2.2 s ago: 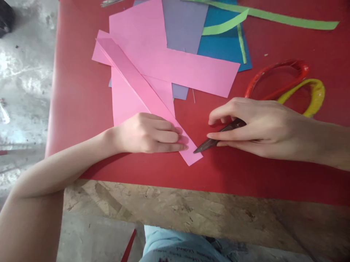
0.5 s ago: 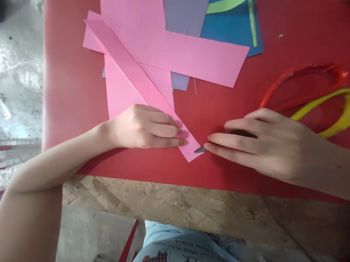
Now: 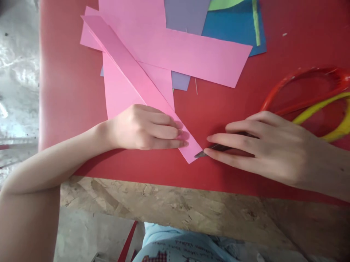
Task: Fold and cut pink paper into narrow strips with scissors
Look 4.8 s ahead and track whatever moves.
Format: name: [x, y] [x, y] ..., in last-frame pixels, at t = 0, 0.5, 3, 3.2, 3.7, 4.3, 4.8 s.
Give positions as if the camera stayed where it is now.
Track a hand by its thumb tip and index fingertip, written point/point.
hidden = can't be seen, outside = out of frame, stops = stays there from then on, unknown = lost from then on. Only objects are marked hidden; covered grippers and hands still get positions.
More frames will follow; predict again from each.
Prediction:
scissors with red and yellow handles: [289, 118] [300, 112] hidden [182, 90] [213, 66] [246, 72] [255, 74]
long folded pink paper strip: [142, 87] [142, 86] hidden [136, 85] [136, 84] [137, 85] [135, 87]
right hand: [223, 151]/[204, 150] [214, 144]/[219, 140] unknown

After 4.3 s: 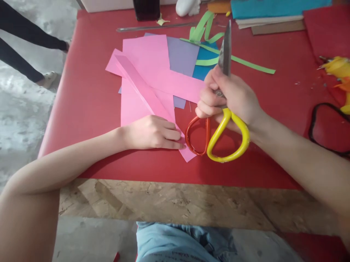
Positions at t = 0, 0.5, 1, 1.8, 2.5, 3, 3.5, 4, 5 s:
scissors with red and yellow handles: [220, 102] [225, 103] [227, 103] [233, 73] [276, 65] stops
long folded pink paper strip: [152, 102] [150, 103] [154, 102] [156, 72] hidden hidden hidden hidden [304, 49]
left hand: [175, 140]/[184, 146] [175, 142]/[184, 147] [175, 141]/[184, 146] [178, 71]/[211, 73] unknown
right hand: [206, 63]/[218, 87] [215, 70]/[224, 90] [216, 69]/[223, 90] [219, 35]/[219, 28] unknown

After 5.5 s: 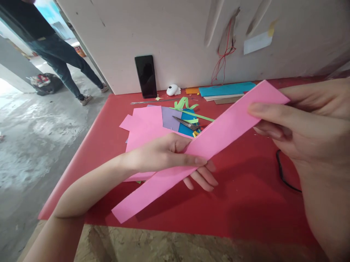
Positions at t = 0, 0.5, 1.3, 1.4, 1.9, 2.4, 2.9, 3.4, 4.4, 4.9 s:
long folded pink paper strip: [203, 148] [209, 127] [169, 170] [178, 177] [183, 180] [204, 186] [209, 186] [232, 171] [206, 196] [208, 187]
left hand: [218, 165]/[216, 175] [188, 142]/[196, 122] [211, 132]/[209, 153] [216, 146]/[204, 160] [202, 136]/[175, 153] [211, 152]/[198, 166] [209, 170]/[202, 187] [206, 261]/[194, 251] [203, 168]/[226, 170] [222, 257]/outside
right hand: [240, 107]/[271, 130] [291, 123]/[243, 123] [198, 121]/[216, 141] [200, 120]/[229, 139] [185, 127]/[208, 142] [191, 124]/[216, 142] [193, 124]/[217, 140] [236, 84]/[250, 100] unknown

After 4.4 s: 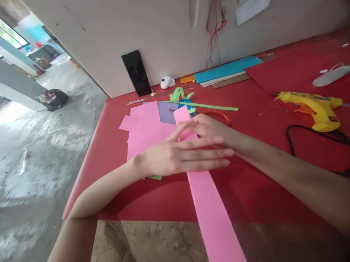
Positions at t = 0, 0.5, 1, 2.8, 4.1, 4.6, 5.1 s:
long folded pink paper strip: [203, 186] [206, 177] [207, 159] [167, 161] [262, 119] [222, 136] [230, 133]
left hand: [198, 158]/[223, 157] [224, 244]/[257, 248] outside [200, 151]/[185, 176] [184, 145]/[181, 162] [177, 145]/[179, 157] [191, 139]/[190, 146]

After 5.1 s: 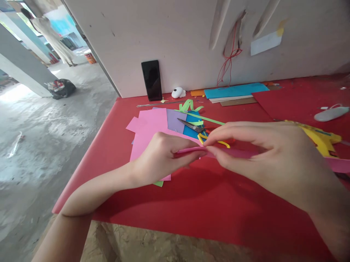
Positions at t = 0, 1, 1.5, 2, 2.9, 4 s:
long folded pink paper strip: [246, 154] [201, 165] [190, 175] [156, 135] [176, 154] [179, 163]
left hand: [205, 152]/[202, 158] [199, 165]/[203, 179] [211, 162]/[199, 169] [195, 142]/[196, 150] [200, 159]/[187, 168] [198, 159]/[184, 172]
right hand: [216, 143]/[209, 149] [201, 158]/[196, 175] [190, 174]/[186, 187] [220, 182]/[208, 152] [218, 153]/[215, 160] [225, 135]/[215, 125]

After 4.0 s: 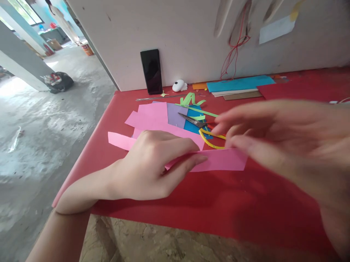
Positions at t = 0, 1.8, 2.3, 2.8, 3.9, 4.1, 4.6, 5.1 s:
long folded pink paper strip: [180, 159] [171, 156] [164, 157] [189, 158] [256, 151] [261, 155] [243, 150] [218, 136]
left hand: [202, 154]/[185, 168] [183, 153]/[176, 168] [193, 161]/[183, 173] [190, 154]/[193, 159] [186, 149]/[188, 161] [185, 148]/[181, 171] [181, 147]/[180, 163] [177, 135]/[175, 146]

